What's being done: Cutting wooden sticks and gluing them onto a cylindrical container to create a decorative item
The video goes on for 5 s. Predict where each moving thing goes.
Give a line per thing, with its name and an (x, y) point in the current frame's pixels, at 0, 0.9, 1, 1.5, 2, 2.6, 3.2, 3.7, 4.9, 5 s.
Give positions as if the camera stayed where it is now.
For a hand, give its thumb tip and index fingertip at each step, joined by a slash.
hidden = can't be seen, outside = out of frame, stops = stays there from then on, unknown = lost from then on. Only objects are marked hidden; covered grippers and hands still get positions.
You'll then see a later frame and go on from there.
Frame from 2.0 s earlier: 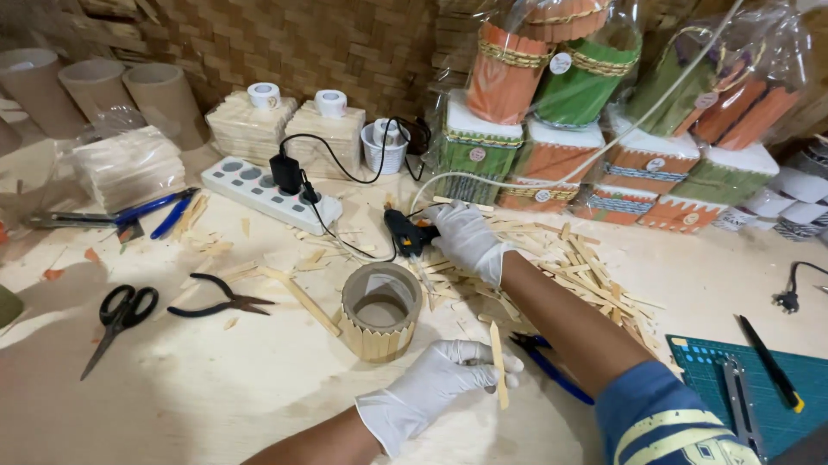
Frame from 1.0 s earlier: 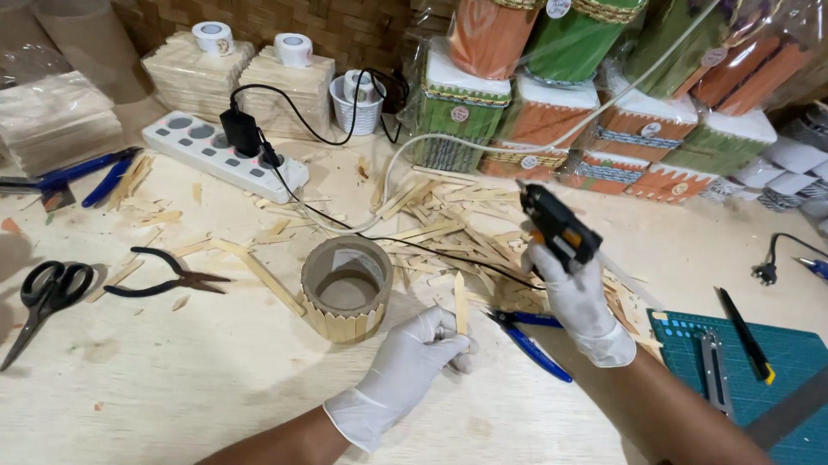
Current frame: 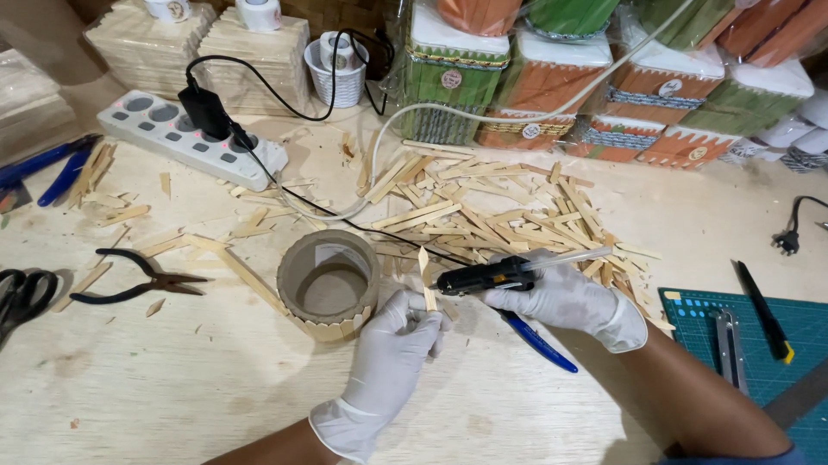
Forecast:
black hot glue gun: (492, 276) (488, 273) (489, 273) (485, 281) (485, 282) (406, 170) (397, 175) stops
pointed wooden stick: (427, 282) (427, 281) (427, 281) (425, 282) (424, 282) (454, 311) (439, 277) (472, 280) (493, 291) (476, 294)
cardboard cylinder partly covered with sticks: (330, 285) (330, 285) (330, 285) (330, 285) (330, 285) (330, 285) (330, 285) (330, 285) (433, 306) (431, 313)
left hand: (437, 317)/(436, 323) (437, 316)/(437, 324) (438, 317)/(439, 323) (437, 319)/(434, 324) (434, 319)/(432, 323) (449, 341)/(456, 344) (441, 310)/(437, 295) (459, 313)/(428, 285) (457, 360)/(447, 318) (448, 370)/(444, 328)
right hand: (486, 300)/(476, 290) (481, 296)/(480, 285) (483, 296)/(484, 286) (486, 308)/(476, 273) (482, 303)/(491, 282) (414, 194)/(416, 174) (466, 265)/(443, 262) (454, 316)/(448, 300) (506, 312)/(507, 284) (496, 323)/(501, 298)

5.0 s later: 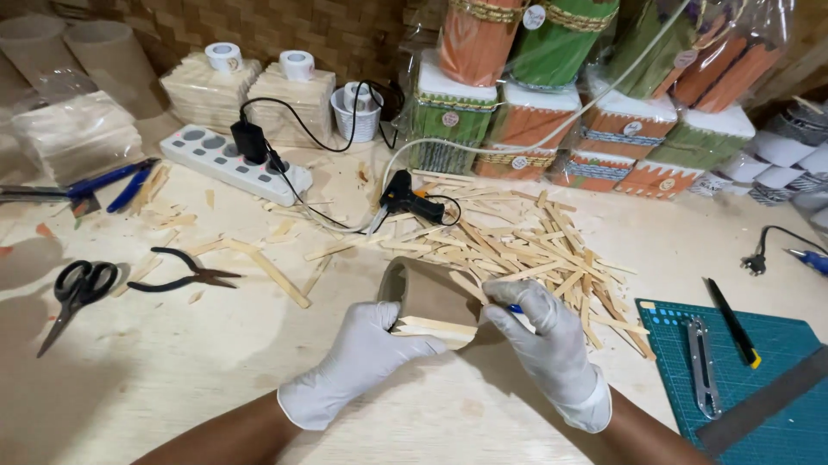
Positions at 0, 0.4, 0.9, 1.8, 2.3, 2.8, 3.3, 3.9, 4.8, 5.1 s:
pointed wooden stick: (470, 287) (432, 317) (430, 321) (425, 321) (423, 317) (425, 316) (422, 320) (419, 321) (437, 341) (437, 345)
left hand: (445, 348)/(443, 317) (440, 351)/(433, 335) (439, 347)/(431, 331) (429, 328)/(429, 318) (423, 326)/(422, 323) (425, 329)/(429, 316) (430, 330)/(434, 316) (419, 321)/(424, 331) (435, 343)/(442, 340) (435, 342)/(427, 353)
right hand: (487, 312)/(491, 290) (471, 324)/(464, 305) (474, 327)/(463, 312) (468, 328)/(458, 314) (467, 321)/(458, 306) (469, 312)/(462, 297) (455, 316)/(441, 314) (447, 317)/(438, 314) (452, 345)/(452, 313) (451, 349)/(455, 312)

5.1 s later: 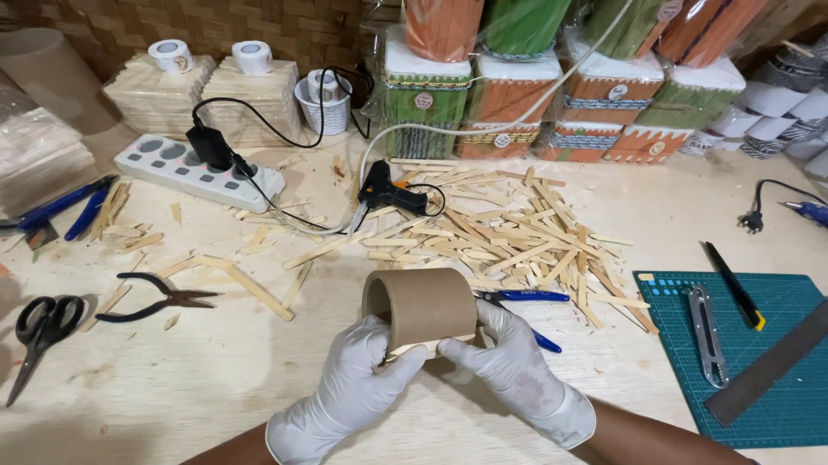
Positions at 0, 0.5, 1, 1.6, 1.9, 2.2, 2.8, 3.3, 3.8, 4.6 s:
pointed wooden stick: (426, 345) (421, 340) (421, 342) (416, 331) (394, 294) hidden hidden hidden hidden hidden
cardboard cylinder partly covered with sticks: (422, 311) (420, 308) (425, 316) (417, 306) (393, 288) (351, 288) (359, 305) (351, 303) stops
left hand: (422, 344)/(415, 356) (420, 343)/(419, 332) (424, 345)/(423, 345) (412, 330)/(401, 343) (390, 294)/(390, 285) (380, 328)/(350, 321) (405, 324)/(391, 274) (235, 225)/(258, 215) (259, 226)/(269, 207) (298, 231)/(296, 215)
right hand: (441, 348)/(443, 307) (445, 339)/(438, 314) (447, 338)/(446, 314) (439, 334)/(434, 309) (481, 270)/(445, 299) (501, 255)/(481, 264) (489, 271)/(475, 283) (473, 289)/(477, 308) (454, 303)/(473, 315) (451, 321)/(471, 327)

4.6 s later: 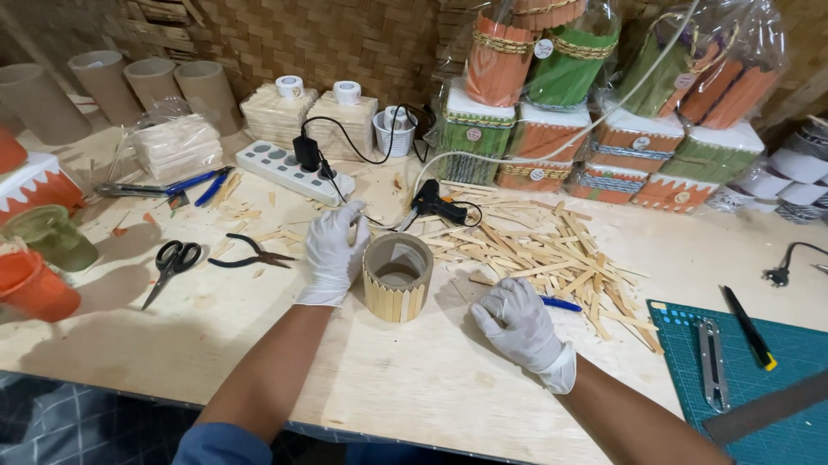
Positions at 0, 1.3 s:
left hand: (362, 220)/(363, 206) (345, 219)/(348, 202)

